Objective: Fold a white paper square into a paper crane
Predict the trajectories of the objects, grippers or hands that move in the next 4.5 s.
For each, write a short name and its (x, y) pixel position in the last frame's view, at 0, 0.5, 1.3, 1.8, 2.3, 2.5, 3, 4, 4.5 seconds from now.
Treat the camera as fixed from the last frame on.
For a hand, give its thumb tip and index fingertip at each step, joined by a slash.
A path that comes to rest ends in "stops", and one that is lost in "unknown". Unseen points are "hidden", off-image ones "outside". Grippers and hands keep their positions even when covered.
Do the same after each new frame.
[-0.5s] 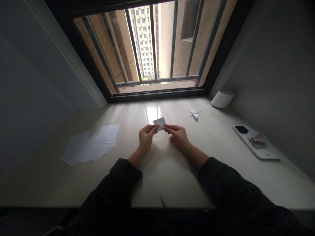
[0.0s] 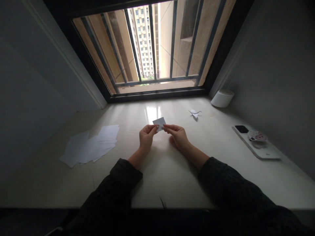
small folded white paper square: (159, 124) (159, 124) (159, 124) (161, 124) (161, 124) (160, 125) (155, 125) (158, 133) (164, 128)
left hand: (158, 127)/(157, 126) (158, 126)/(157, 127) (158, 127)/(151, 126) (161, 129)/(158, 127) (160, 128)/(158, 126) (159, 127)/(157, 124) (152, 124)/(152, 120) (158, 127)/(156, 122) (162, 129)/(162, 126)
right hand: (164, 129)/(165, 126) (164, 129)/(164, 125) (165, 129)/(165, 125) (164, 129)/(166, 125) (165, 128)/(171, 127) (165, 128)/(171, 128) (165, 129)/(169, 127) (161, 135)/(160, 131) (167, 126)/(166, 126)

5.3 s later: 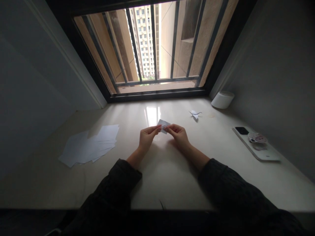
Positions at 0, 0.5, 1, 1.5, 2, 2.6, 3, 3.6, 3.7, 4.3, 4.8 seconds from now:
left hand: (161, 129)/(160, 126) (160, 129)/(159, 124) (160, 128)/(159, 124) (160, 129)/(159, 125) (160, 128)/(156, 125) (161, 129)/(161, 130) stops
right hand: (166, 129)/(166, 129) (165, 129)/(165, 127) (165, 128)/(166, 128) (166, 129)/(169, 127) (166, 129)/(170, 129) (166, 129)/(171, 129) (167, 128)/(173, 129) (169, 126)/(174, 128) (169, 126)/(174, 128) (166, 131)/(172, 125) (167, 128)/(170, 124)

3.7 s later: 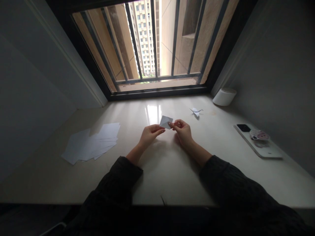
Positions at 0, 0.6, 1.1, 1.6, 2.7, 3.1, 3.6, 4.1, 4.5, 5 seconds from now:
left hand: (165, 130)/(165, 128) (164, 128)/(164, 130) (163, 126)/(163, 128) (161, 128)/(161, 127) (163, 129)/(162, 124) (161, 127)/(160, 123) (160, 127)/(159, 122) stops
right hand: (169, 124)/(175, 125) (167, 128)/(172, 122) (168, 125)/(171, 122) (166, 127)/(168, 118) (166, 128)/(165, 124) (165, 129)/(165, 126) (166, 127)/(166, 125) stops

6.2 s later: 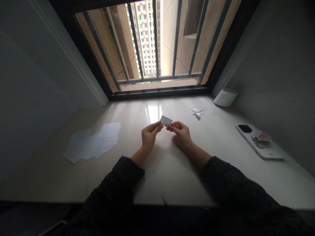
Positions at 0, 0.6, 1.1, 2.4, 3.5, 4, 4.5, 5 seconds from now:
small folded white paper square: (166, 121) (165, 121) (166, 121) (166, 121) (163, 127) (161, 127) (162, 124) (162, 123)
left hand: (162, 126)/(160, 121) (164, 127)/(164, 127) (164, 126)/(166, 127) (163, 126)/(163, 128) (160, 124)/(161, 126) (159, 124)/(160, 126) (156, 121)/(159, 121) (163, 127)/(163, 126)
right hand: (168, 126)/(172, 126) (168, 126)/(172, 125) (169, 124)/(174, 124) (170, 125)/(176, 122) (164, 131)/(164, 126) (163, 135)/(162, 125) (165, 130)/(165, 123) (165, 129)/(165, 123)

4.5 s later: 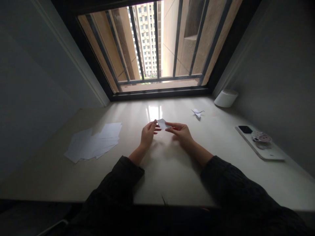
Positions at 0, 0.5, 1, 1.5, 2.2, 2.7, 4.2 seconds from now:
left hand: (157, 122)/(160, 122) (164, 127)/(164, 126) stops

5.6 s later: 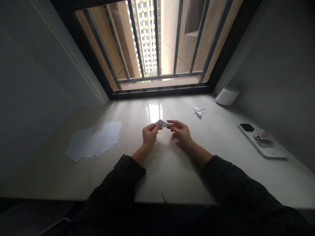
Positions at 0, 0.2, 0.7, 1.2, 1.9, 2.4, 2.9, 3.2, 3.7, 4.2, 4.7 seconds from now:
small folded white paper square: (162, 124) (163, 124) (164, 123) (164, 124) (166, 124) (163, 125) (164, 121) (163, 121) (162, 123) (169, 131) (165, 130)
left hand: (161, 123)/(162, 125) (162, 124)/(164, 125) (160, 122)/(164, 125) (160, 123)/(164, 125) (161, 124)/(165, 127) (158, 122)/(161, 127) (160, 122)/(160, 117) (165, 125)/(161, 116) (165, 126)/(162, 119) (172, 134)/(172, 128) (170, 135)/(169, 129)

